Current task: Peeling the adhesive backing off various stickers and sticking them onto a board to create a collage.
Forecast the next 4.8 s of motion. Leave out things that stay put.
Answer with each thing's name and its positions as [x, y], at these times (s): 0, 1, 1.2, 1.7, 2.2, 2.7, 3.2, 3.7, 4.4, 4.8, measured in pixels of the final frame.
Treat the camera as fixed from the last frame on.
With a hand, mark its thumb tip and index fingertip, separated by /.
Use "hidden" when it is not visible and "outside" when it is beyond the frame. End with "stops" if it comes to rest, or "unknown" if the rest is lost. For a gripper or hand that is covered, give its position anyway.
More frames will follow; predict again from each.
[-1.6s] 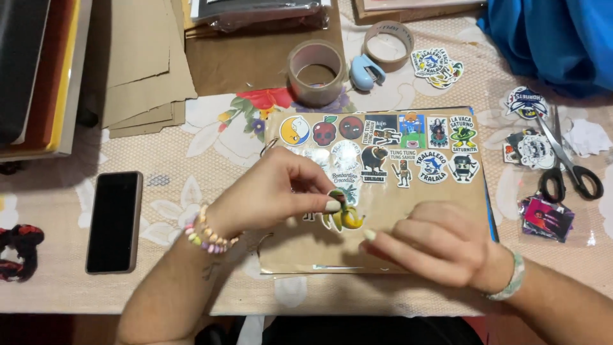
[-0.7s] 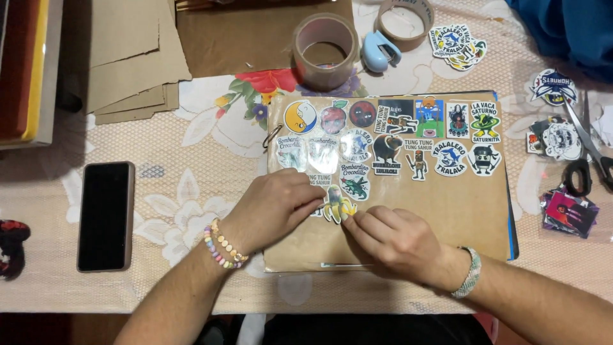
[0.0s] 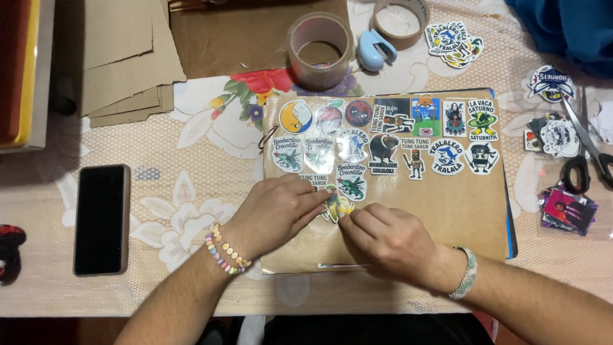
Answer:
wide clear tape roll: [319, 51] [319, 51] [319, 51] [319, 51] [317, 53] [323, 23] [412, 73] [499, 91] [517, 92] [541, 83]
left hand: [325, 208]/[329, 195] [328, 256]/[338, 205] [333, 265]/[339, 206] [330, 223]/[342, 187] [288, 33]/[285, 49] [291, 15]/[290, 21] [374, 65]/[359, 58] [444, 167]/[403, 132] [454, 197]/[412, 152] [434, 160]/[417, 133]
right hand: [349, 227]/[343, 217] [453, 215]/[434, 180] [490, 207]/[479, 188] [524, 210]/[520, 198] [483, 174]/[476, 168] [481, 173]/[474, 169] [440, 168]/[497, 29] [468, 141]/[574, 63] [498, 161]/[574, 84] [529, 146]/[541, 118]

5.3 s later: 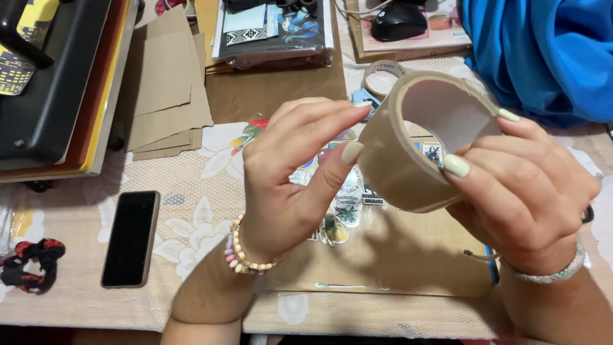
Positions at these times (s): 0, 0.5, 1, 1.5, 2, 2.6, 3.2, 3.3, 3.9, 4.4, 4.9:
wide clear tape roll: [428, 140] [428, 139] [445, 105] [300, 99] [306, 102] stops
black-handled scissors: [587, 213] [587, 213] [587, 213] [587, 213] [587, 213] [587, 213] [607, 200] [590, 213] [376, 195] [411, 194] [427, 205]
small piece of clear tape: hidden hidden [343, 162] [354, 155] [383, 173] [423, 204] [389, 169] [379, 165] [363, 170] stops
left hand: [356, 150]/[364, 117] [368, 146]/[365, 144] [335, 186]/[340, 171] [353, 162]/[342, 137] [382, 186]/[386, 167] [409, 208]/[426, 195] [382, 177]/[393, 175] [377, 173]/[383, 176] [355, 175]/[365, 174] [364, 190]/[377, 175] [365, 193]/[381, 177]
right hand: [451, 171]/[452, 160] [440, 177]/[443, 162] [433, 139]/[499, 81] [312, 103]/[317, 111] [410, 119]/[401, 104] [559, 224]/[571, 206] [592, 209]/[609, 173] [574, 240]/[587, 190] [481, 279]/[456, 233] [470, 276]/[452, 234] [465, 272]/[456, 234]

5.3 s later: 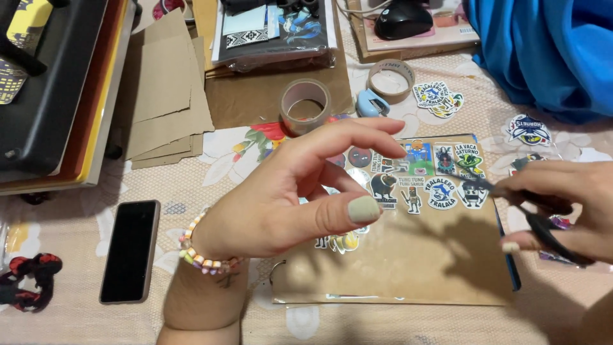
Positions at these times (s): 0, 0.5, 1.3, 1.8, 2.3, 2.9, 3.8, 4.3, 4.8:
black-handled scissors: [508, 195] [578, 183] hidden hidden [596, 208] stops
small piece of clear tape: [391, 165] [416, 191] [438, 185] [450, 157] [422, 194] [424, 182] [414, 190] [423, 202] [423, 185]
left hand: [372, 206]/[395, 158] [407, 189]/[410, 189] [406, 191]/[432, 186] [394, 160]/[402, 170] [409, 207]/[434, 248] [421, 180]/[412, 172] [404, 188]/[406, 188] [414, 203]/[405, 199] [409, 177]/[417, 176]
right hand: [506, 241]/[502, 194] [577, 198]/[586, 177] [442, 195]/[460, 166] [474, 164]/[455, 154] [438, 190]/[426, 188] [434, 190]/[430, 182] [434, 190]/[429, 186] [451, 207]/[443, 199] [430, 189]/[438, 175]

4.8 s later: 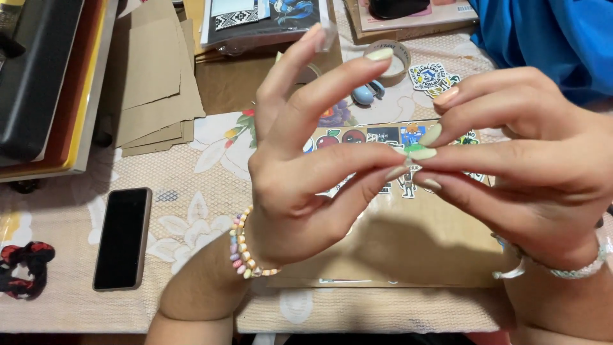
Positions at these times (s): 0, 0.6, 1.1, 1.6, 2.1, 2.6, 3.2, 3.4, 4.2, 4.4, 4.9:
small piece of clear tape: [410, 165] [403, 162] [425, 164] hidden hidden hidden hidden hidden hidden hidden hidden
Tralalero Tralala shark sticker: [430, 77] [430, 77] [430, 77] [430, 77] [425, 75] [435, 70] [427, 85] [418, 110] [424, 88] stops
La Vaca Saturno sticker: hidden hidden hidden hidden hidden [416, 71] [404, 83] [378, 149] [349, 189] stops
Tung Tung Sahur sticker: hidden hidden hidden hidden hidden hidden hidden hidden [437, 73] [436, 67] [461, 43]
Bombardino crocodile sticker: hidden hidden hidden hidden hidden hidden hidden hidden hidden [425, 66] [449, 43]
left hand: [394, 155]/[403, 154] [392, 160]/[400, 163] [374, 169]/[412, 164] [93, 102]/[262, 86] [210, 82]/[282, 64] [315, 110]/[324, 70] [377, 113]/[356, 81] [377, 116]/[371, 113] [342, 105]/[332, 87] [342, 106]/[332, 91] [364, 117]/[357, 95]
right hand: [418, 170]/[426, 155] [397, 180]/[408, 153] [452, 189]/[450, 178] unknown

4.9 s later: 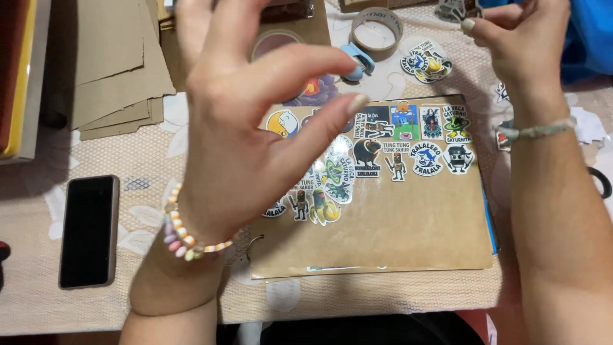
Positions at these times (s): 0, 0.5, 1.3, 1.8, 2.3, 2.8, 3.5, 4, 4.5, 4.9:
La Vaca Saturno sticker: [338, 172] [338, 172] [338, 172] [338, 172] [338, 172] [338, 172] [338, 172] [338, 172] [338, 172] [278, 131]
Tung Tung Sahur sticker: [458, 10] [510, 238] [466, 150] [465, 180] [458, 186] [441, 200] [375, 195] [369, 196] [374, 197] [369, 195]
Bombardino crocodile sticker: [446, 10] [414, 159] [330, 100] [285, 68] stops
left hand: [363, 96]/[354, 68] [429, 202]/[464, 213] [354, 115]/[344, 56] [392, 201]/[442, 206] [417, 206]/[469, 231] [411, 174]/[401, 194] [343, 206]/[337, 188] [340, 200]/[340, 163] [340, 188]/[346, 157] [299, 136]/[284, 135]
right hand: [463, 21]/outside [506, 199]/[538, 186] [452, 145]/[533, 109] [506, 252]/[490, 208] [503, 277]/[480, 210] [461, 198]/[463, 162] [389, 183]/[385, 175] [384, 188]/[383, 183] [387, 186]/[387, 183] [382, 187]/[384, 184]

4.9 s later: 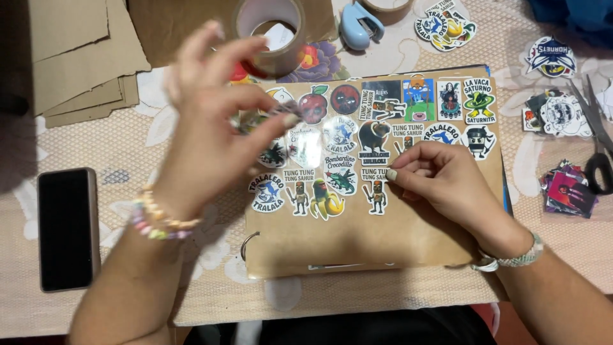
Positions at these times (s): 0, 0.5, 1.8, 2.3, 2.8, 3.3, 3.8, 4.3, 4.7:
La Vaca Saturno sticker: [268, 120] [187, 126] [191, 105] [196, 102] [171, 77] [162, 77] [168, 76] [171, 78] [303, 161]
Bombardino crocodile sticker: [278, 36] [278, 36] [278, 36] [278, 36] [278, 36] [290, 40] [309, 45] [337, 53] [436, 203]
left hand: [294, 122]/[278, 122] [198, 127]/[186, 120] [208, 107]/[192, 106] [215, 102]/[198, 100] [202, 65]/[200, 72] [197, 69]/[195, 72] [201, 69]/[197, 72] [202, 74]/[197, 71] [324, 165]/[308, 162]
right hand: [389, 176]/[392, 172] [386, 174]/[392, 171] [375, 198]/[375, 184] [368, 206]/[378, 203] [288, 27]/[282, 42] [268, 30]/[273, 31] [263, 28]/[270, 27] [379, 54]/[370, 56] [459, 218]/[500, 242]

